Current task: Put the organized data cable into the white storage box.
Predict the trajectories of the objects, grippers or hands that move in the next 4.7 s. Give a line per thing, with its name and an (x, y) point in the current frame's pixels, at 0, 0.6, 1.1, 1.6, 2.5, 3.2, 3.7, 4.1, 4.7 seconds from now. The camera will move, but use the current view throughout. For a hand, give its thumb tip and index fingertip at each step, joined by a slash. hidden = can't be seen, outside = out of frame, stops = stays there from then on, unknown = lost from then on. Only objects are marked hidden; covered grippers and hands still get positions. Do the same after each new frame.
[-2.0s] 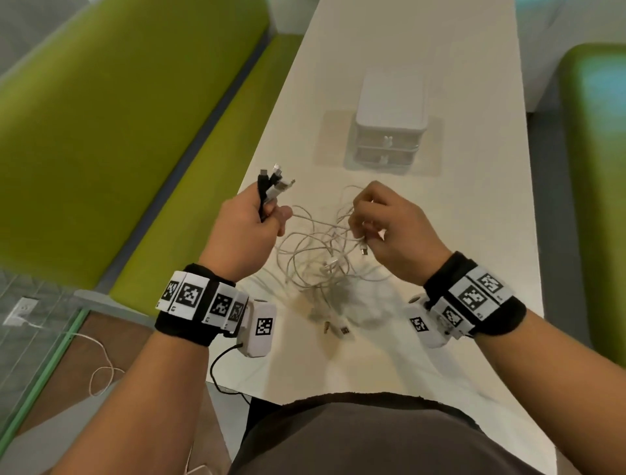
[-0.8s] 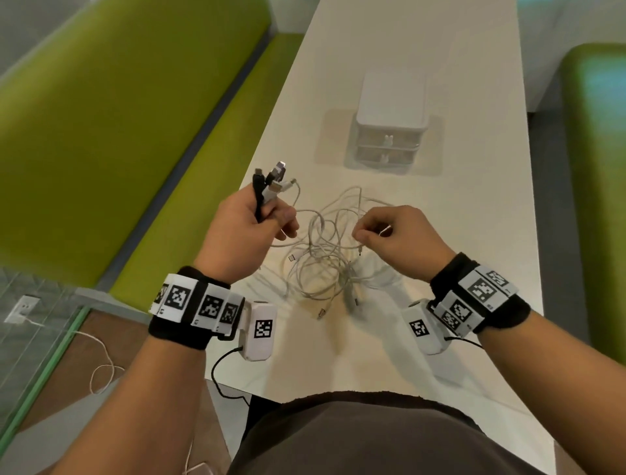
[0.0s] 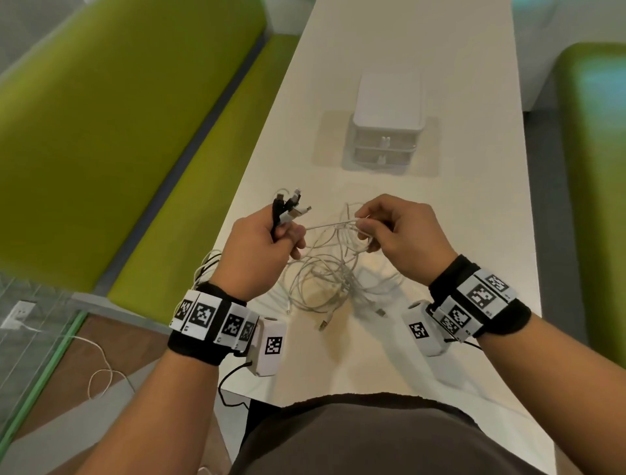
bundle of black and white cables: (285, 212) (294, 213) (298, 203) (286, 189) (162, 183) (334, 245) (321, 248) (327, 249) (310, 249)
white data cable: (328, 272) (333, 276) (336, 265) (321, 280) (342, 273) stops
left hand: (290, 231)/(291, 239) (313, 224)/(305, 230) (327, 234)/(304, 225) (306, 215)/(294, 214) (190, 194)/(164, 194) (322, 246)/(331, 252) (324, 251)/(295, 264) (324, 254)/(300, 261) (285, 261)/(260, 269)
right hand: (361, 222)/(360, 223) (364, 213)/(366, 216) (364, 215)/(366, 219) (318, 254)/(318, 245) (371, 241)/(371, 243) (326, 253)/(344, 259) (335, 246)/(357, 260) (342, 254)/(349, 262) (360, 235)/(378, 249)

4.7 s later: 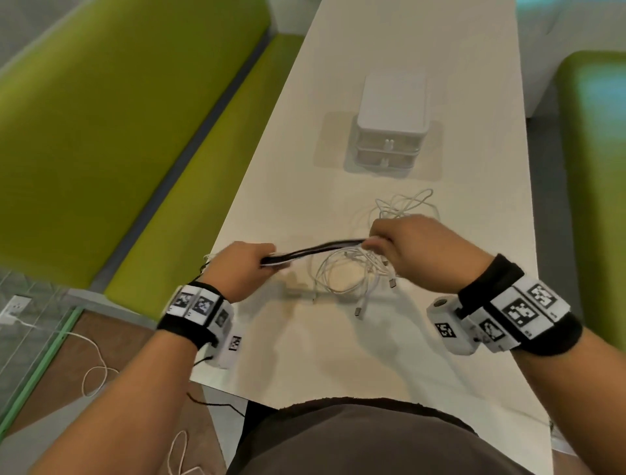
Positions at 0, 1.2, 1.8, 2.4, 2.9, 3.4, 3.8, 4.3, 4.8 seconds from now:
bundle of black and white cables: (311, 251) (308, 230) (325, 214) (332, 230) (299, 201) (329, 236) (236, 196) (322, 225) (252, 204)
white data cable: (345, 271) (340, 267) (345, 278) (350, 279) (340, 274) (361, 275) (353, 233) (351, 261) (325, 232)
left hand: (286, 262)/(261, 270) (308, 237)/(302, 250) (332, 222)/(336, 237) (341, 242)/(349, 253) (309, 206)/(311, 228) (326, 256)/(315, 254) (248, 213)/(234, 216) (333, 249)/(326, 253) (259, 219)/(243, 230)
right hand: (363, 238)/(381, 252) (357, 311)/(351, 294) (348, 230)/(339, 227) (349, 226)/(325, 196) (320, 264)/(322, 258) (337, 241)/(347, 249) (368, 239)/(369, 254) (345, 253)/(364, 262) (365, 237)/(366, 246)

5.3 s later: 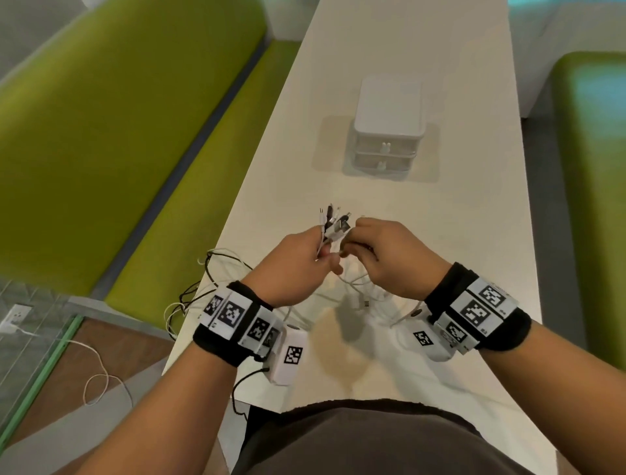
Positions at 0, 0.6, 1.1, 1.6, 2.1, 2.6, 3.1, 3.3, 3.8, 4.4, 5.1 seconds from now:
bundle of black and white cables: (331, 229) (270, 201) (341, 240) (296, 207) (317, 197) (280, 203) (262, 199) (340, 234) (198, 187) (341, 254) (303, 256)
white data cable: (350, 276) (334, 241) (344, 290) (337, 236) (342, 255) (334, 228) (311, 229) (329, 302) (203, 273) (281, 224) (216, 231)
left hand: (339, 252)/(335, 255) (284, 220)/(266, 232) (345, 266)/(345, 262) (313, 226)/(295, 234) (328, 227)/(332, 211) (304, 215)/(280, 231) (275, 224)/(257, 217) (356, 264)/(345, 256) (206, 213)/(199, 213) (332, 255)/(347, 249) (241, 285)/(210, 302)
right hand: (349, 247)/(347, 257) (357, 252)/(365, 257) (347, 264)/(363, 268) (353, 237)/(357, 249) (359, 255)/(369, 267) (367, 233)/(376, 248) (369, 232)/(365, 241) (345, 255)/(342, 255) (374, 241)/(368, 227) (349, 241)/(349, 261) (379, 233)/(390, 251)

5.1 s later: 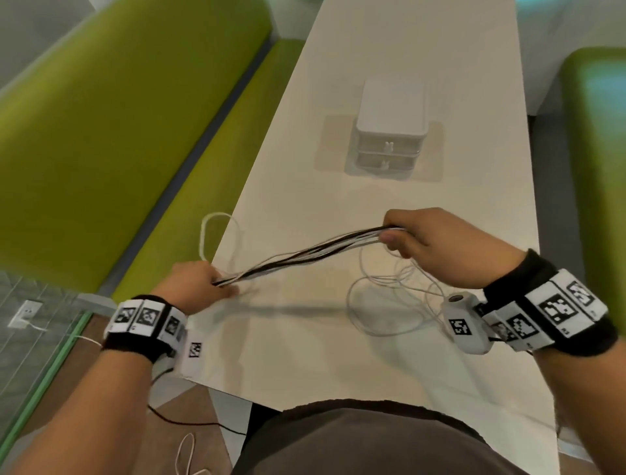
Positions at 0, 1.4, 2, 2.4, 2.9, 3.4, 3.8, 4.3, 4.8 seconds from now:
bundle of black and white cables: (303, 256) (320, 237) (303, 232) (345, 244) (340, 245) (335, 250) (326, 249) (310, 218) (332, 229)
white data cable: (403, 276) (403, 276) (403, 276) (403, 276) (403, 276) (403, 276) (419, 265) (396, 249) (365, 274)
thin white data cable: (381, 296) (381, 296) (381, 296) (381, 296) (381, 296) (381, 296) (381, 296) (374, 268) (353, 299)
left hand: (243, 284)/(212, 300) (236, 253)/(197, 286) (228, 222)/(226, 186) (343, 255)/(341, 239) (348, 255)/(350, 263) (331, 256)/(329, 266) (320, 257)/(317, 270) (308, 232)/(322, 238) (336, 241)/(349, 253)
right hand: (379, 233)/(390, 251) (432, 206)/(440, 226) (385, 219)/(396, 237) (340, 246)/(347, 242) (341, 201)/(325, 206) (366, 215)/(357, 211) (426, 269)/(423, 272) (399, 222)/(387, 225) (351, 231)/(350, 220)

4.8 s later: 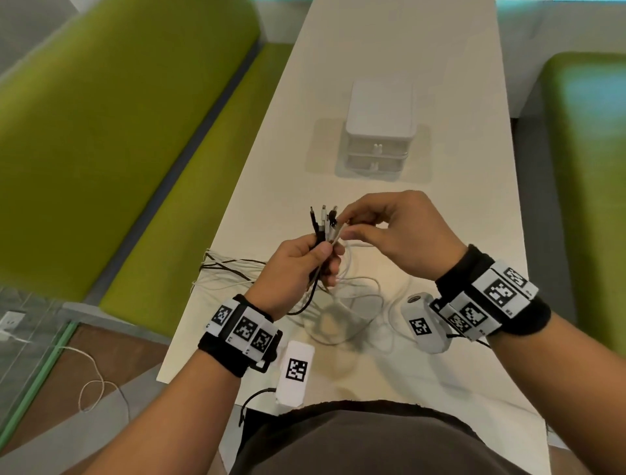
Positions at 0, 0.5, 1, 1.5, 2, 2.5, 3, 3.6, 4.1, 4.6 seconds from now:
bundle of black and white cables: (324, 231) (313, 217) (285, 212) (260, 209) (280, 204) (273, 207) (330, 237) (308, 207) (273, 208) (196, 179)
white data cable: (357, 274) (334, 268) (326, 263) (326, 221) (345, 251) (325, 230) (337, 257) (336, 223) (324, 233) (147, 197)
left hand: (328, 243)/(341, 255) (317, 229)/(328, 240) (297, 225)/(304, 205) (277, 222)/(262, 230) (296, 220)/(284, 233) (291, 221)/(276, 233) (337, 256)/(339, 257) (302, 223)/(302, 201) (292, 222)/(271, 233) (208, 188)/(193, 194)
right hand: (342, 232)/(341, 221) (328, 229)/(334, 200) (339, 266)/(348, 268) (356, 229)/(352, 239) (384, 253)/(381, 262) (348, 240)/(360, 250) (336, 250)/(341, 264) (355, 225)/(349, 226) (357, 230)/(366, 245) (382, 231)/(376, 232)

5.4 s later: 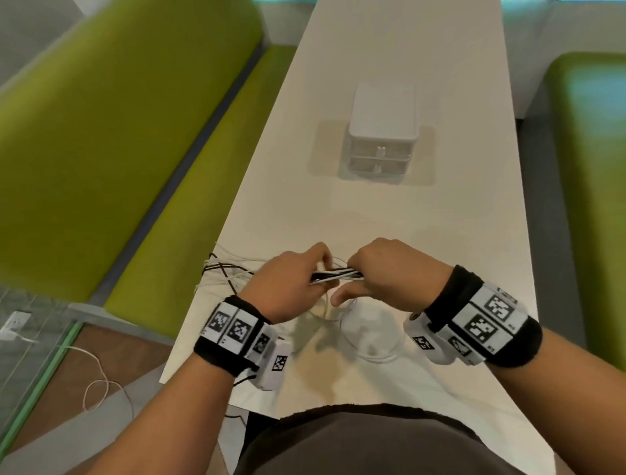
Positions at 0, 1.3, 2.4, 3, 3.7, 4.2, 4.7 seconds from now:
bundle of black and white cables: (333, 275) (305, 253) (297, 230) (290, 226) (235, 194) (254, 201) (164, 188)
thin white data cable: (360, 321) (360, 321) (360, 321) (331, 290) (280, 267) (283, 257) (292, 214)
left hand: (335, 281)/(329, 270) (217, 264)/(204, 281) (297, 238)/(293, 254) (284, 239)/(297, 251) (255, 207)/(257, 214) (274, 214)/(274, 221) (188, 193)/(190, 201)
right hand: (329, 299)/(371, 285) (363, 261)/(403, 262) (302, 264)/(300, 208) (343, 247)/(341, 251) (350, 288)/(363, 298) (318, 260)/(301, 237) (421, 204)/(454, 228)

